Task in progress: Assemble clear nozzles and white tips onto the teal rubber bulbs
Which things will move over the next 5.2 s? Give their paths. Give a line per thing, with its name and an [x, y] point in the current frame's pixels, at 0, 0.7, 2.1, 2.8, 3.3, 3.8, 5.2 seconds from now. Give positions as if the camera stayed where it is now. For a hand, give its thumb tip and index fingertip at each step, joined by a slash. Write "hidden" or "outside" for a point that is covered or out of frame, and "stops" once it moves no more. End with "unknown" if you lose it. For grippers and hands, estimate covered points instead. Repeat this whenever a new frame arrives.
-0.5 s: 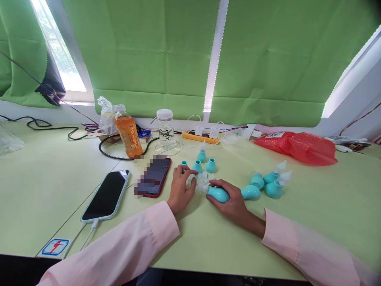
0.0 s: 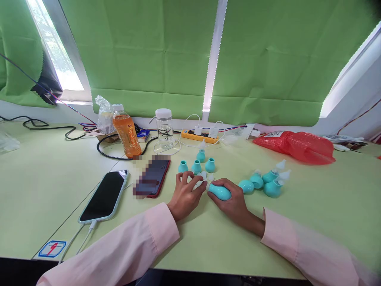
teal rubber bulb: [220, 192] [220, 195] [220, 197] [221, 192] [223, 190] [222, 190] [228, 185]
left hand: [203, 187]/[209, 185] [202, 186]/[203, 187] [202, 190]/[201, 191] [202, 187]/[202, 190] [199, 182]/[199, 185] [194, 180]/[196, 180] [201, 180]/[197, 194]
right hand: [212, 192]/[213, 186] [213, 192]/[212, 189] [213, 193]/[213, 191] [210, 194]/[214, 190] [211, 192]/[215, 188] [210, 190]/[213, 183] [217, 187]/[218, 180]

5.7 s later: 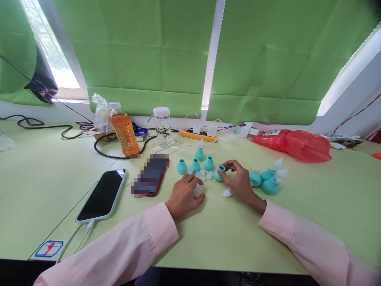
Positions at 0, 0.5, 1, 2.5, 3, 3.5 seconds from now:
teal rubber bulb: [243, 185] [241, 186] [239, 186] [222, 194] [221, 208] [221, 209]
clear plastic nozzle: hidden hidden [232, 191] [211, 186] [208, 193] [207, 192]
white pointed tip: [227, 193] [227, 193] [226, 194] [205, 182] [203, 187] [201, 184]
left hand: [203, 196]/[202, 187] [193, 179]/[198, 180] [176, 222]/[180, 205] [191, 182]/[198, 183] [206, 175]/[200, 193] [202, 172]/[197, 192]
right hand: [221, 171]/[223, 167] [218, 186]/[217, 188] [237, 194]/[233, 185] [212, 191]/[210, 192] [212, 191]/[206, 202] [213, 191]/[206, 203]

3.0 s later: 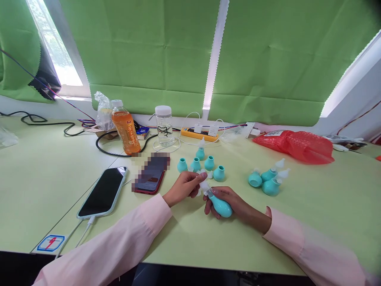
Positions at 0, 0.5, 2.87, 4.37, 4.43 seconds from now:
clear plastic nozzle: [208, 191] [207, 190] hidden [215, 187] [215, 187]
white pointed tip: [204, 186] [201, 182] hidden [212, 182] [212, 181]
left hand: [207, 174]/[200, 191] [202, 171]/[198, 190] [218, 190]/[220, 187] [210, 190]/[211, 189] [209, 190]/[211, 187]
right hand: [212, 190]/[206, 201] [213, 190]/[206, 202] [216, 188]/[214, 194] stops

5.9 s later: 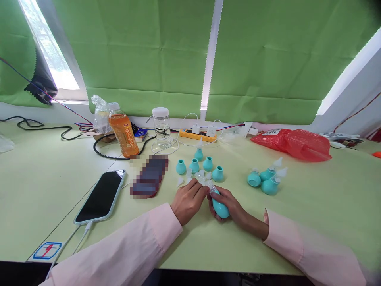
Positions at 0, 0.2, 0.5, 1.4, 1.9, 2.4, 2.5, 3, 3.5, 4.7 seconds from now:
clear plastic nozzle: [213, 189] [212, 190] [213, 190] [214, 186] [213, 189] [212, 190] [212, 189] [214, 186] [215, 188] [200, 194]
white pointed tip: hidden hidden hidden [210, 182] hidden hidden hidden [202, 178] hidden hidden
left hand: [207, 192]/[208, 191] [207, 191]/[206, 192] [207, 192]/[208, 192] [209, 191]/[209, 187] [208, 192]/[211, 191] [207, 192]/[208, 195] [207, 191]/[208, 195] [205, 180]/[204, 186] [194, 179]/[192, 182] [204, 179]/[198, 198]
right hand: [211, 192]/[212, 200] [210, 192]/[210, 199] [210, 193]/[210, 199] [213, 189]/[211, 196] [211, 193]/[211, 198] [210, 194]/[209, 199] [210, 194]/[209, 198] [218, 193]/[214, 199] [215, 198]/[213, 199] [210, 219]/[212, 219]

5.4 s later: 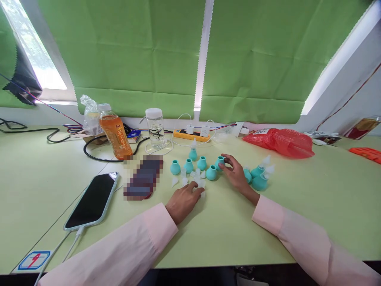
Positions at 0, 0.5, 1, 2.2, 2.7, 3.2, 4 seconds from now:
teal rubber bulb: [260, 183] [260, 183] [260, 183] [220, 211] [216, 210] stops
clear plastic nozzle: [266, 175] [266, 174] [266, 174] [211, 204] [208, 193] stops
left hand: [198, 195]/[203, 191] [191, 192]/[201, 191] [199, 195]/[204, 191] [193, 175]/[192, 183] [196, 186]/[200, 181] [204, 193]/[206, 193] [202, 194]/[204, 193]
right hand: [221, 164]/[221, 156] [236, 161]/[250, 145] [257, 178]/[265, 164] [210, 210]/[205, 206] [208, 191]/[202, 197] [210, 188]/[207, 199] [211, 190]/[209, 202]

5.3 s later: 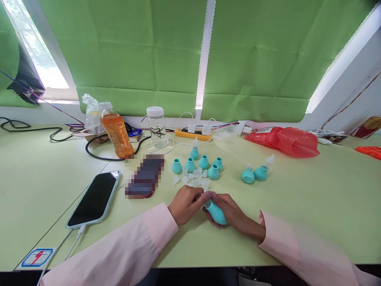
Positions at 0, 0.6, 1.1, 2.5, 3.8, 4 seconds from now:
teal rubber bulb: [217, 213] [219, 216] [230, 190] [227, 162] stops
teal rubber bulb: [261, 173] [261, 173] [261, 173] [260, 166] [219, 207] [219, 202]
clear plastic nozzle: [207, 202] [206, 205] [209, 196] [210, 187] hidden hidden
white pointed tip: [270, 160] [270, 160] [270, 160] [278, 155] hidden hidden
left hand: [211, 194]/[202, 208] [208, 191]/[200, 210] [211, 192]/[203, 201] [204, 195]/[205, 186] [190, 180]/[192, 172] [189, 181]/[195, 173]
right hand: [210, 194]/[207, 213] [213, 195]/[213, 219] [231, 179]/[224, 186] [265, 152]/[269, 153] [212, 212]/[210, 204] [208, 201]/[209, 196]

